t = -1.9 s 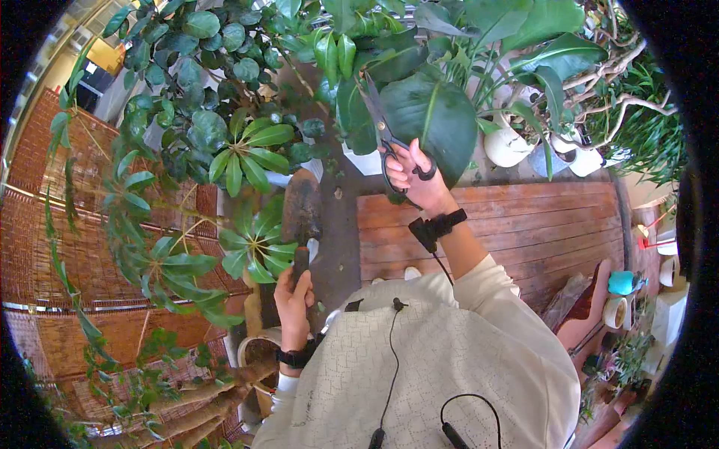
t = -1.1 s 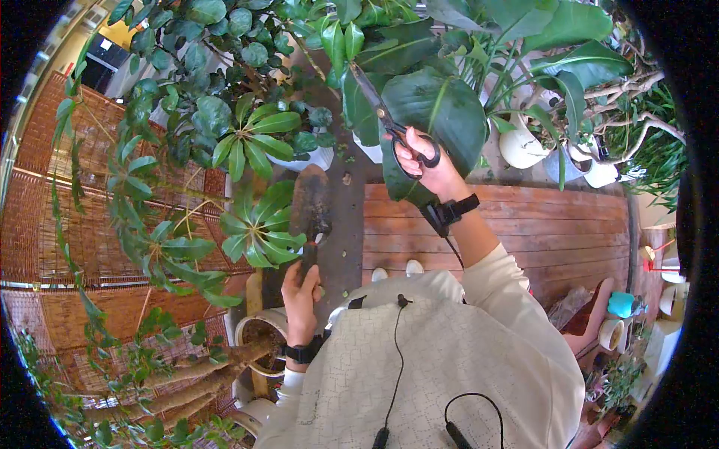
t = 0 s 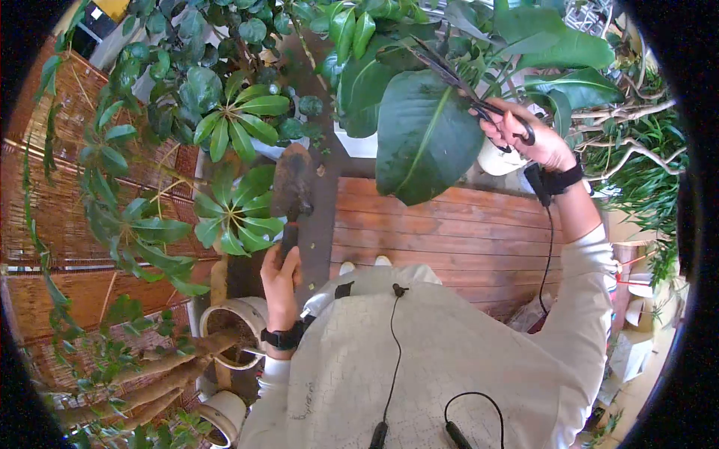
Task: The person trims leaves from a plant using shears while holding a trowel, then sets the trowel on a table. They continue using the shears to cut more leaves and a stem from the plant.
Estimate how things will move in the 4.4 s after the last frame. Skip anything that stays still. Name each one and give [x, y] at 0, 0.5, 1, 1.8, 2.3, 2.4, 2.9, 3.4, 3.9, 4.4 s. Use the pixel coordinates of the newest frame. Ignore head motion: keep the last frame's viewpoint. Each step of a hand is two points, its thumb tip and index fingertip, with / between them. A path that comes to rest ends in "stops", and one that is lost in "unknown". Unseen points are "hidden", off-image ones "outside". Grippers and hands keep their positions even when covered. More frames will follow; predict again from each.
black-handled shears: [469, 92] [458, 70] [440, 61] [466, 37] [447, 40] [446, 41] [438, 39] [448, 32] stops
rusty garden trowel: [292, 198] [277, 206] [276, 214] [284, 206] [280, 210] [278, 210] [289, 217] [346, 234] [343, 243] [341, 243]
left hand: [295, 250]/[294, 245] [287, 255]/[286, 253] [283, 261]/[285, 260] [295, 254]/[293, 254] [289, 256]/[288, 253] [286, 258]/[286, 255] [304, 262]/[300, 259] [374, 277]/[368, 275] [371, 281]/[366, 282] [368, 283]/[362, 283]
right hand: [508, 112]/[475, 112] [495, 70]/[476, 85] [471, 54]/[457, 75] [506, 70]/[497, 31] [484, 57]/[471, 26] [482, 57]/[468, 28] [473, 53]/[459, 24] [471, 44]/[464, 17] [478, 41]/[465, 19] [479, 40]/[474, 28]

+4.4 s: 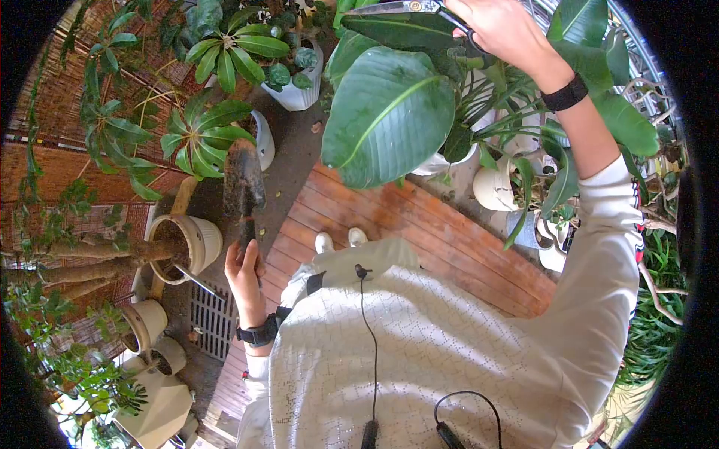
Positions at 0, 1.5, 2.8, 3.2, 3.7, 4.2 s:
black-handled shears: [420, 7] [437, 21] [384, 83] [384, 76] [386, 71] [373, 90]
right hand: [466, 26]/[463, 11] [439, 36]/[448, 5] [415, 79]/[390, 110] [408, 69]/[384, 98] [404, 69]/[389, 94] [390, 93]/[376, 112]

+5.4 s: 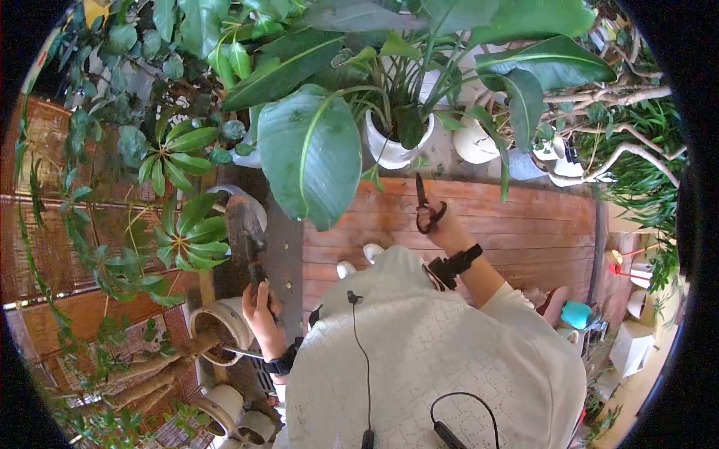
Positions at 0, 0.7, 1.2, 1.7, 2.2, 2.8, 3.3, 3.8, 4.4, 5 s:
black-handled shears: [424, 204] [403, 113] [415, 102] [434, 111] [442, 102] [460, 113] [490, 188] [511, 188] [496, 162] [496, 143]
rusty garden trowel: [247, 241] [251, 251] [258, 258] [210, 232] [387, 125] [428, 83] [437, 93] [447, 84] [434, 86] [436, 83]
left hand: [261, 284]/[262, 284] [272, 296]/[270, 297] [281, 305]/[280, 309] [261, 301]/[244, 294] [373, 217]/[359, 193] [432, 114]/[417, 104] [443, 116]/[427, 105] [440, 121]/[428, 107] [429, 122]/[418, 110] [432, 121]/[417, 108]
right hand: [430, 190]/[428, 200] [395, 107]/[403, 118] [411, 101]/[421, 96] [425, 114]/[439, 108] [434, 112]/[448, 107] [453, 125]/[467, 119] [487, 207]/[493, 195] [496, 194]/[517, 185] [475, 178]/[501, 176] [474, 156]/[505, 158]

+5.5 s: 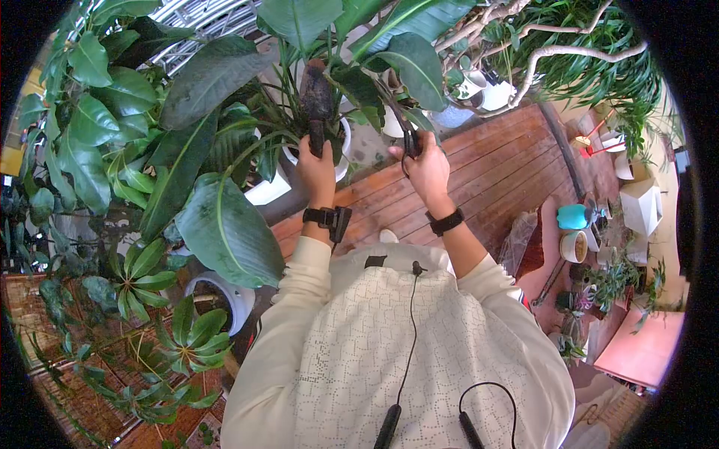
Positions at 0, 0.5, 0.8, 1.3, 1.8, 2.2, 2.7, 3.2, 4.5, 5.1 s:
black-handled shears: [404, 126] [406, 126] [408, 125] [416, 120] [405, 128] [401, 117] [402, 114] [405, 117] [402, 109] [399, 107]
right hand: [390, 149]/[421, 136] [396, 150]/[422, 138] [400, 148]/[421, 139] [408, 147]/[429, 138] [396, 154]/[420, 139] [391, 148]/[420, 136] [392, 147]/[421, 129] [397, 144]/[420, 133] [397, 140]/[420, 122] [395, 140]/[419, 122]

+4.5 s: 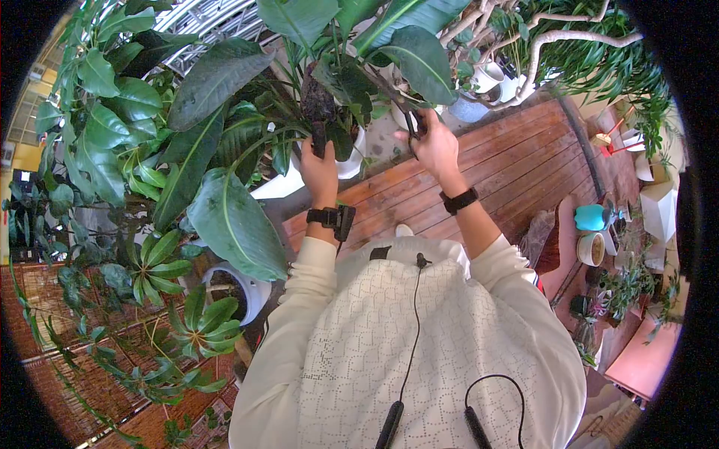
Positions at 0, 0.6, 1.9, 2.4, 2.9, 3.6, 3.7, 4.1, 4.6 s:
black-handled shears: [400, 103] [397, 102] [436, 145] [435, 147] [422, 138] [421, 141] [426, 140] [439, 133] [428, 149]
rusty garden trowel: [317, 106] [318, 105] [324, 107] [331, 103] [331, 105] [331, 101] [332, 101] [331, 104] [327, 141]
left hand: [330, 143]/[314, 136] [330, 143]/[315, 137] [336, 143]/[322, 137] [341, 142]/[325, 136] [340, 143]/[325, 134] [340, 143]/[322, 135] [340, 142]/[323, 135] [339, 145]/[324, 137] [338, 173]/[324, 167]
right hand: [395, 134]/[420, 115] [393, 134]/[419, 116] [427, 172]/[446, 155] [424, 174]/[447, 154] [405, 165]/[439, 155] [407, 164]/[435, 155] [412, 164]/[434, 155] [426, 140]/[437, 137] [422, 146]/[426, 147]

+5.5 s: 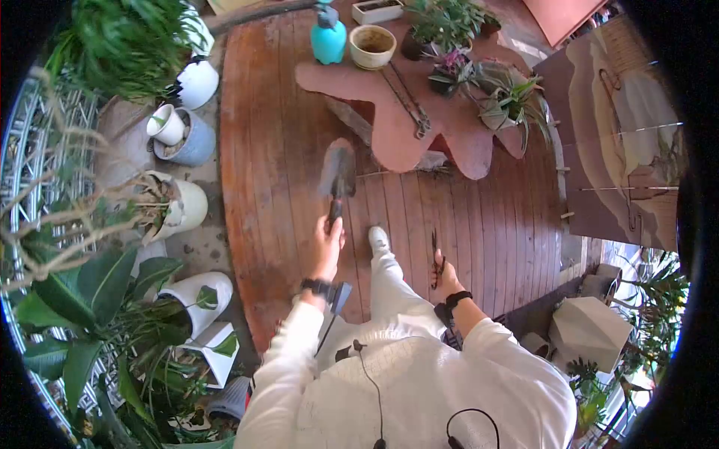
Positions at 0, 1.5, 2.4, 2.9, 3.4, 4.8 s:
black-handled shears: [436, 258] [438, 244] [236, 264] [301, 272] [215, 289] [160, 329]
rusty garden trowel: [338, 182] [388, 129] stops
left hand: [341, 219]/[338, 217] [252, 310]/[253, 309] [151, 396]/[144, 385] [144, 353]/[134, 352] [126, 352]/[124, 340] [115, 336]/[119, 332]
right hand: [437, 250]/[436, 265] [425, 224]/[430, 238] [230, 258]/[246, 263] [285, 239]/[290, 252] [220, 288]/[230, 300] [176, 353]/[169, 325]

